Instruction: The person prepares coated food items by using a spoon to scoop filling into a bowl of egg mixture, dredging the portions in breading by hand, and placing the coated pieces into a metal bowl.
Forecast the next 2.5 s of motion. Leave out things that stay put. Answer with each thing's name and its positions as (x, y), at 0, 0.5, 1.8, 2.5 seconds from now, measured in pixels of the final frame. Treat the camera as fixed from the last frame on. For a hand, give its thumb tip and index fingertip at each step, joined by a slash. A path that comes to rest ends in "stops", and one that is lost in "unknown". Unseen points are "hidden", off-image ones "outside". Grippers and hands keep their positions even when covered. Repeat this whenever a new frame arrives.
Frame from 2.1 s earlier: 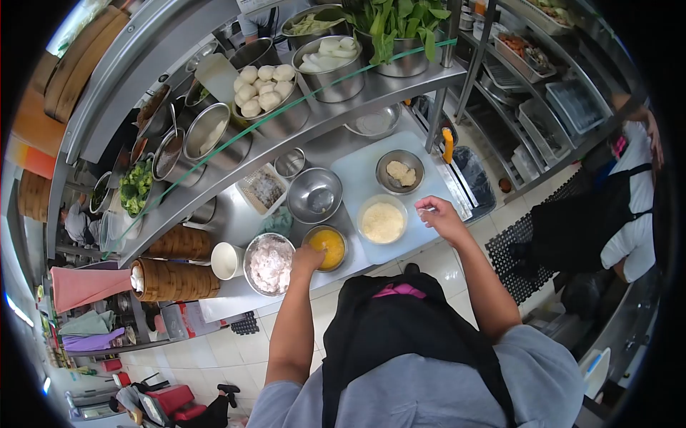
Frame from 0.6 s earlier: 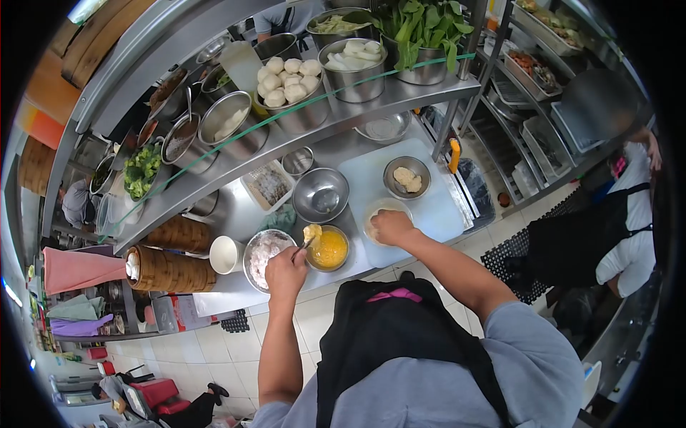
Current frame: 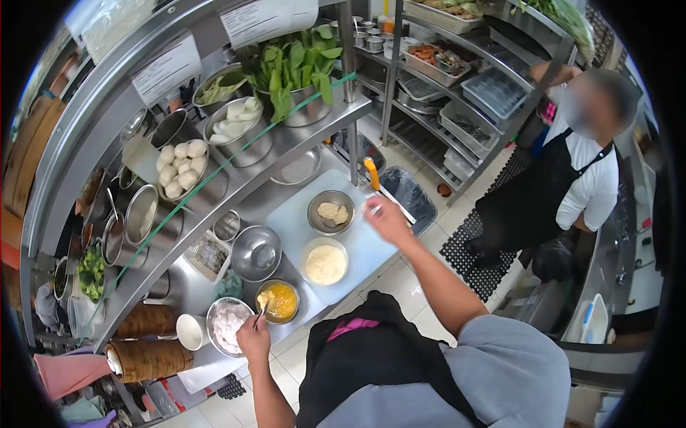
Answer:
small metal tongs: (262, 314) (258, 311) (278, 282) (227, 337)
piece of raw meat: (266, 297) (263, 293) (314, 261) hidden
left hand: (262, 315)/(259, 315) (259, 310)/(254, 310) (282, 283)/(274, 281) (229, 337)/(230, 335)
right hand: (364, 211)/(366, 203) (383, 216)/(383, 205) (317, 262)/(320, 252) (317, 263)/(315, 255)

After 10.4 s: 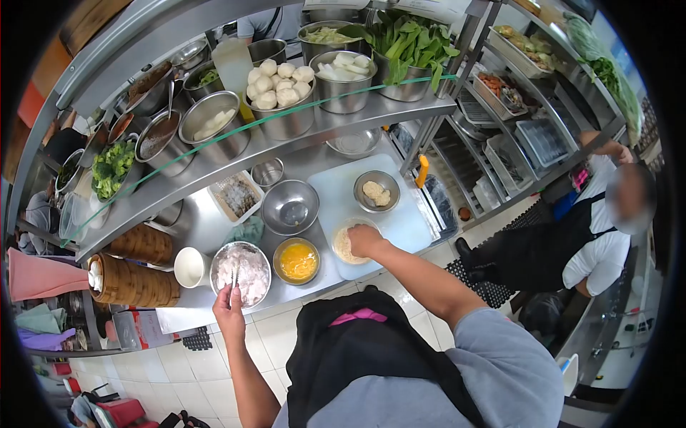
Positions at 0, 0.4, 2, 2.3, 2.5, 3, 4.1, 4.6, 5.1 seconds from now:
small metal tongs: (235, 279) (234, 278) hidden hidden (233, 271) (236, 274) (217, 295) (236, 286) (241, 283)
piece of raw meat: hidden hidden hidden hidden hidden (351, 241) (367, 201) hidden hidden

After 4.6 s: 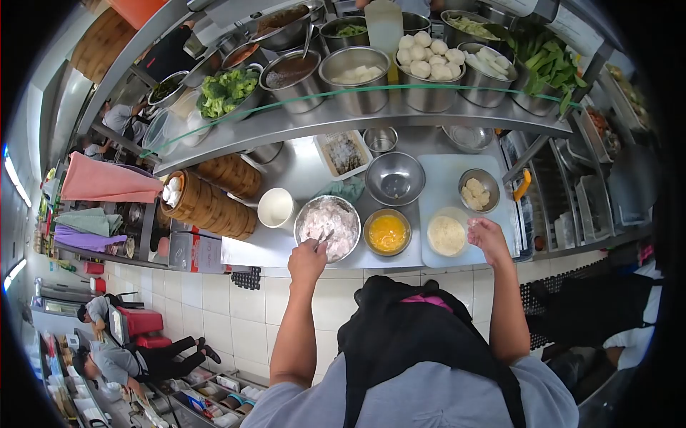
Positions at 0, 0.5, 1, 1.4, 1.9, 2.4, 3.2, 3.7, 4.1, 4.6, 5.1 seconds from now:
small metal tongs: (323, 239) (328, 237) (374, 235) (380, 235) (379, 238) (381, 234) (376, 234) (374, 235) (387, 228) (438, 231) (365, 239)
piece of raw meat: hidden (336, 230) (379, 225) (389, 231) (387, 233) (389, 230) (387, 225) (387, 227) (401, 221) (449, 233) hidden
left hand: (324, 242)/(317, 246) (322, 239)/(321, 239) (371, 237)/(367, 239) (377, 235)/(375, 233) (383, 237)/(371, 234) (379, 236)/(373, 236) (375, 236)/(370, 235) (375, 238)/(369, 234) (390, 231)/(384, 228) (437, 237)/(428, 231) (371, 242)/(363, 238)
right hand: (473, 222)/(469, 220) (475, 221)/(471, 220) (476, 220)/(471, 220) (483, 229)/(478, 229) (479, 227)/(473, 226) (442, 244)/(444, 222) (454, 229)/(448, 223) (460, 220)/(458, 217) (469, 212)/(465, 207) (465, 212)/(462, 207) (444, 236)/(437, 228)

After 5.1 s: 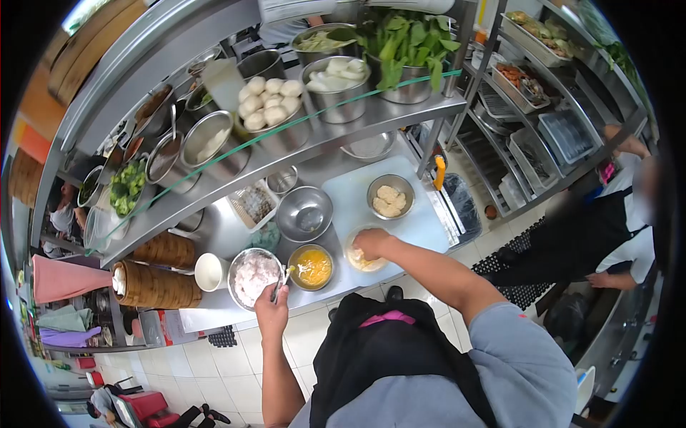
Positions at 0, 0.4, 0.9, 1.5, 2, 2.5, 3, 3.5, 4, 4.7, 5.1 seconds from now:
small metal tongs: (281, 285) (232, 297) (235, 293) (237, 285) (245, 283) (242, 289) (241, 286) stops
left hand: (286, 286)/(280, 284) (235, 299)/(232, 297) (236, 298)/(233, 294) (239, 287)/(237, 286) (249, 286)/(247, 283) stops
right hand: (367, 253)/(359, 247) (367, 246)/(369, 242) (358, 249)/(356, 244) (370, 231)/(371, 223) (367, 247)/(371, 236) (366, 240)/(367, 228) (365, 246)/(370, 238) (366, 251)/(367, 238) (359, 249)/(361, 249) (367, 246)/(365, 238) (358, 245)/(358, 243)

